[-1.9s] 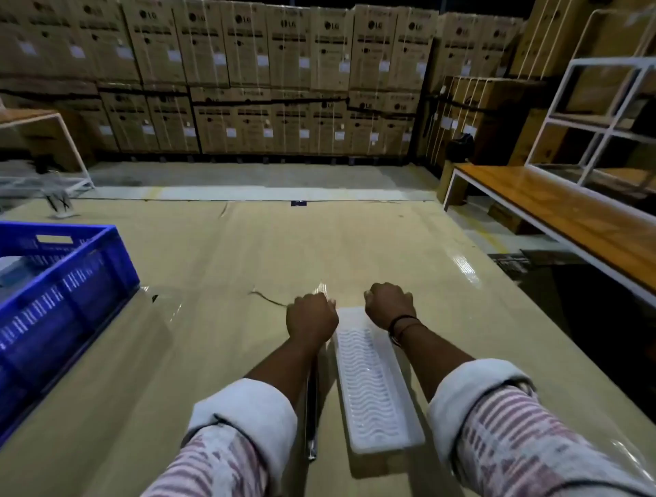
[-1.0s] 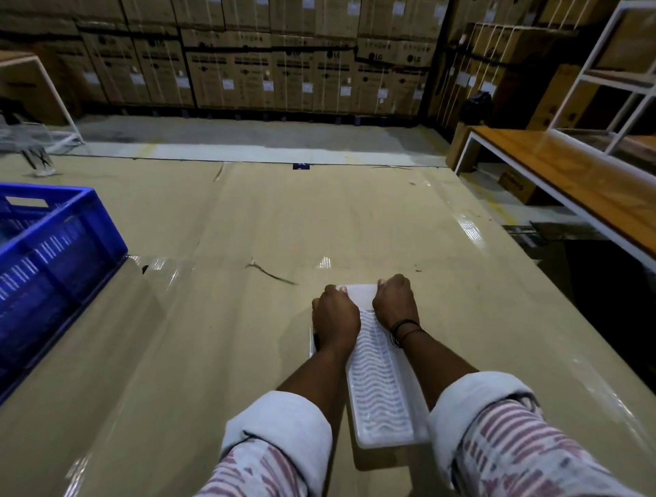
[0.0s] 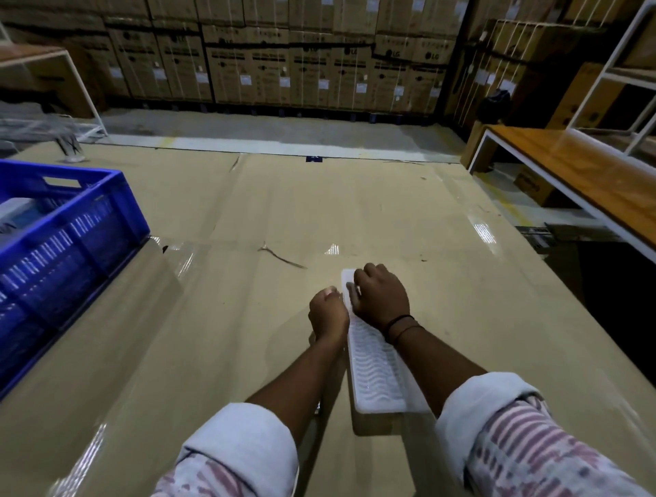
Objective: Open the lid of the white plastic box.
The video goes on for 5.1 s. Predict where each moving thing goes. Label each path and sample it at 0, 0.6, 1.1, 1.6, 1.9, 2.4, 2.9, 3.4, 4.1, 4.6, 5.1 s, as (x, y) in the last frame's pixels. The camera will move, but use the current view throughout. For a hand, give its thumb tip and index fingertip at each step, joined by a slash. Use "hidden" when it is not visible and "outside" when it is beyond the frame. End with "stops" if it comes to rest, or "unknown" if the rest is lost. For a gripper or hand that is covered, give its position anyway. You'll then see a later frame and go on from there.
left hand: (333, 295)/(346, 300) (332, 319)/(354, 327) (341, 308)/(359, 326) (344, 318)/(352, 330) (344, 316)/(355, 327) (353, 322)/(353, 324) (352, 324)/(354, 324) (354, 324)/(353, 320) (346, 325)/(348, 323) (354, 335)/(365, 329) (350, 329)/(359, 335)
right hand: (353, 291)/(363, 290) (336, 321)/(362, 303) (338, 329)/(364, 308) (350, 414)/(366, 345) (350, 408)/(367, 350) (392, 368)/(422, 378) (390, 368)/(417, 372) (393, 365)/(421, 358) (389, 324)/(396, 322) (348, 320)/(377, 323) (347, 321)/(371, 321)

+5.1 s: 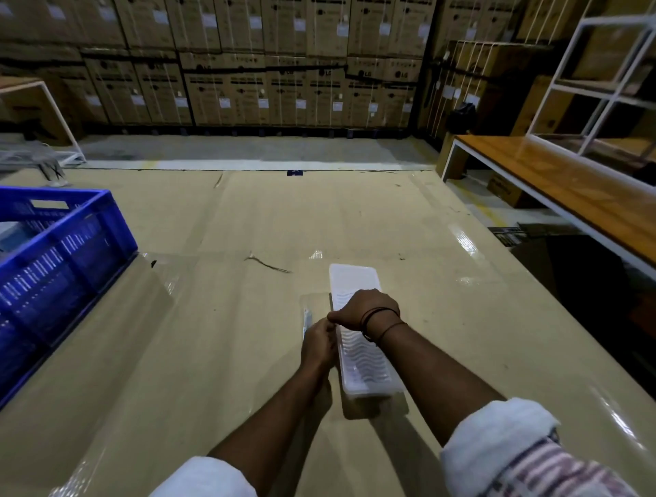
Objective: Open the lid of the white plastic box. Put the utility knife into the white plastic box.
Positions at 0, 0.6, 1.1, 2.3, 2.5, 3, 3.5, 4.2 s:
silver utility knife: (305, 342) (305, 342) (305, 342) (300, 343) (299, 344) (293, 340) (286, 311) (364, 304)
left hand: (335, 321)/(344, 325) (342, 320)/(351, 326) (345, 322)/(354, 330) (305, 369)/(295, 363) (298, 374)/(292, 369) (297, 373)/(295, 372) (322, 330)/(313, 332) (380, 363)/(358, 288)
right hand: (331, 313)/(354, 313) (369, 282)/(378, 303) (449, 319)/(447, 304) (300, 339)/(309, 329) (290, 348)/(312, 311) (303, 345)/(309, 335) (302, 299)/(308, 312) (355, 289)/(352, 291)

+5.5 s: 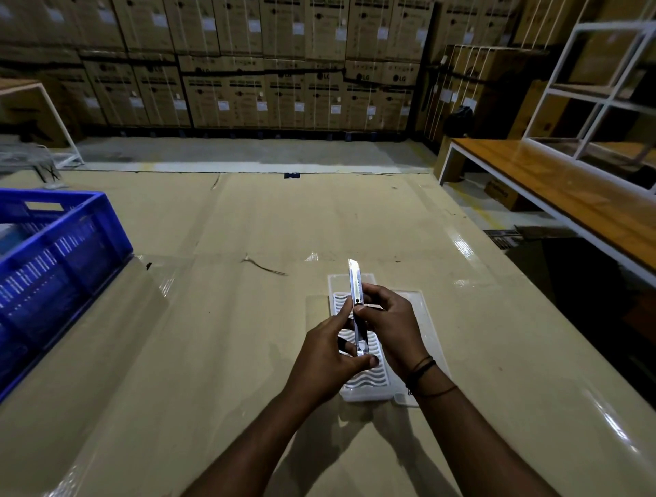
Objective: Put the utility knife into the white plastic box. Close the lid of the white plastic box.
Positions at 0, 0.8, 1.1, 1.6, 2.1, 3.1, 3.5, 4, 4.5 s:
silver utility knife: (359, 310) (358, 312) (359, 312) (357, 323) (353, 332) (355, 338) stops
left hand: (376, 359)/(352, 292) (374, 358)/(355, 292) (373, 359)/(359, 294) (365, 354)/(346, 315) (353, 350)/(342, 316) (349, 350)/(335, 315) stops
right hand: (359, 312)/(352, 287) (360, 326)/(355, 291) (365, 333)/(357, 293) (362, 344)/(359, 310) (349, 355)/(348, 338) (356, 344)/(358, 327) (404, 326)/(408, 316) (394, 362)/(433, 348) (408, 356)/(434, 344)

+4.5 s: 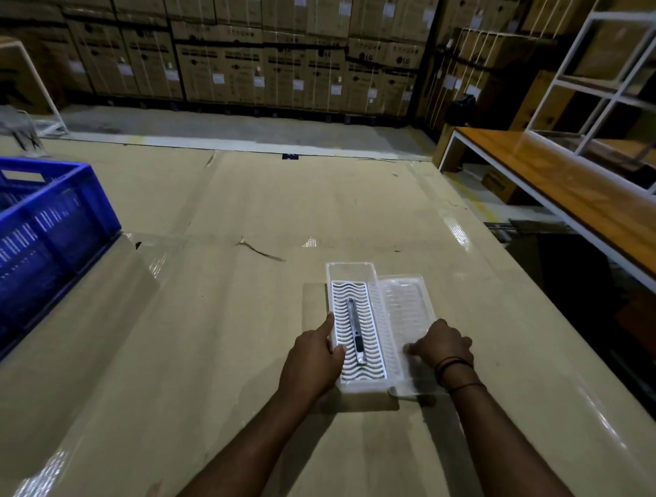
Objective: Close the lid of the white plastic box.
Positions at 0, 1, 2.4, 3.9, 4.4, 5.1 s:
white plastic box with hinged lid: (363, 326) (361, 326) (359, 323) (360, 321) (354, 317) (348, 322)
left hand: (345, 340)/(332, 305) (345, 341)/(335, 306) (337, 334)/(341, 313) (339, 329)/(331, 353) (331, 315)/(329, 327) (325, 296)/(321, 308)
right hand: (406, 349)/(432, 337) (355, 304)/(373, 303) (357, 323)/(358, 305) (388, 330)/(406, 351) (376, 309)/(388, 327) (367, 294)/(375, 304)

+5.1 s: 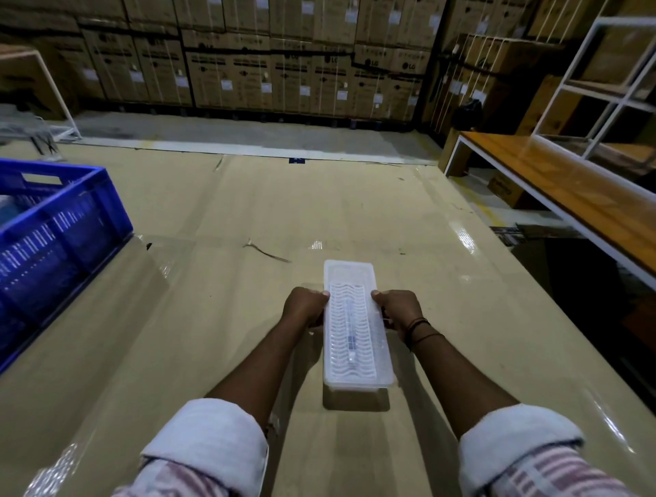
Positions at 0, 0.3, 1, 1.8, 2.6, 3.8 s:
left hand: (330, 297)/(326, 308) (330, 296)/(327, 289) (330, 294)/(329, 257) (330, 292)/(328, 252) (336, 315)/(333, 293) (336, 356)/(338, 285)
right hand: (372, 296)/(380, 305) (375, 297)/(377, 285) (372, 289)/(371, 265) (375, 289)/(369, 260) (377, 310)/(374, 300) (359, 328)/(373, 307)

